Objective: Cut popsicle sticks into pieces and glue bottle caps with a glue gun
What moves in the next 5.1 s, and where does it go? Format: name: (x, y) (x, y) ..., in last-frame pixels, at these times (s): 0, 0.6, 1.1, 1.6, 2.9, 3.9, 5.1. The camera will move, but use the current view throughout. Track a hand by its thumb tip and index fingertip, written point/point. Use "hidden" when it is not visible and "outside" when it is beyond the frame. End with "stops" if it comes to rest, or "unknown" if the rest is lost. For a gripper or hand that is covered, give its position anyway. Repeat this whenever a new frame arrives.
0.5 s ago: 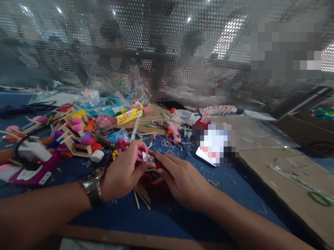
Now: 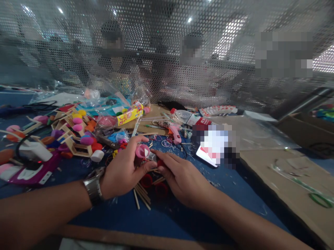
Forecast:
left hand: (157, 161)/(147, 143) (156, 160)/(148, 153) (158, 161)/(147, 152) (157, 162)/(146, 151) (158, 162)/(147, 156) (158, 161)/(147, 156) (158, 162)/(147, 146)
right hand: (159, 165)/(150, 152) (157, 169)/(148, 153) stops

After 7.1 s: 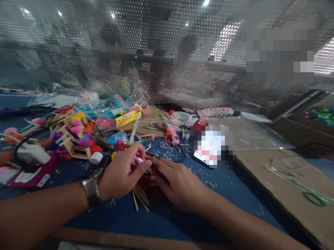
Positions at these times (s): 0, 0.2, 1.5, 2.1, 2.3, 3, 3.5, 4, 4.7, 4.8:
pink bottle cap: (138, 160) (137, 160) (141, 178) (183, 197) (183, 197) (178, 190) (164, 172) (162, 164) (144, 154) (145, 155)
red utility knife: (154, 169) (153, 170) (168, 190) (176, 154) (176, 155) (181, 178) (178, 169) (176, 165) (169, 167) (169, 168)
left hand: (151, 160)/(144, 160) (149, 158)/(144, 162) (165, 202)/(146, 182) (148, 166)/(150, 170) (152, 175)/(154, 178) (149, 178)/(151, 180) (154, 180)/(152, 180) (156, 175)/(154, 166) (144, 156)/(150, 148) (145, 157)/(151, 148)
right hand: (152, 175)/(144, 162) (152, 177)/(145, 166) (163, 197)/(160, 203) (164, 153)/(168, 154) (164, 157)/(164, 152) (178, 204)/(175, 187) (169, 185)/(163, 169) (163, 170)/(164, 168) (157, 173)/(153, 158) (156, 173)/(153, 159)

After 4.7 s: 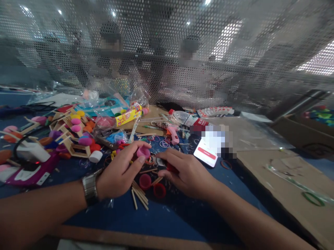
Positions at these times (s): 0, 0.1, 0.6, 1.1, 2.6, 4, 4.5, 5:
pink bottle cap: (144, 153) (145, 153) (144, 154) (143, 159) (143, 160) stops
red utility knife: (169, 166) (168, 167) (167, 168) (162, 173) (160, 174) (159, 173) stops
left hand: (144, 155)/(150, 147) (145, 156)/(151, 147) (146, 156)/(152, 148) (157, 175)/(150, 158) (154, 171)/(148, 160) (156, 171)/(148, 157) (155, 170)/(148, 157) (154, 168)/(148, 157)
right hand: (157, 172)/(153, 157) (156, 171)/(152, 157) (156, 172)/(151, 160) (156, 175)/(149, 165) (153, 175)/(147, 163) (156, 175)/(147, 161) stops

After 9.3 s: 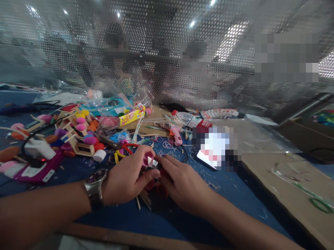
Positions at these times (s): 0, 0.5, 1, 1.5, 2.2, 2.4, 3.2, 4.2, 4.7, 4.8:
left hand: (160, 170)/(154, 156) (159, 167)/(152, 154) (156, 164)/(154, 149) (158, 168)/(152, 157) (158, 166)/(152, 160) (158, 167)/(152, 156) (157, 166)/(152, 160) (162, 171)/(152, 159) (160, 167)/(151, 164) (160, 168)/(151, 165)

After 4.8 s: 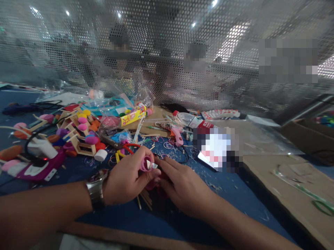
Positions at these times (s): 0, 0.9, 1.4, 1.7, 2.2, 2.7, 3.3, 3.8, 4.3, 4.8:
red utility knife: (160, 170) (158, 169) (158, 168) (158, 168) (171, 170) (171, 176) (170, 161) (161, 171) (158, 173) (157, 172)
left hand: (161, 168)/(152, 165) (160, 169)/(151, 161) (159, 167)/(150, 161) (160, 168)/(150, 163) (154, 159)/(148, 157) (162, 175)/(153, 167) (153, 165)/(150, 159) (148, 173)/(153, 161) (151, 175)/(153, 164) (151, 176)/(155, 164)
right hand: (157, 175)/(147, 161) (159, 175)/(150, 166) (158, 174)/(149, 164) (159, 174)/(149, 161) (163, 168)/(158, 152) (170, 174)/(154, 171) (165, 162)/(161, 155) (159, 174)/(154, 166) (159, 176)/(154, 166) (160, 177)/(155, 169)

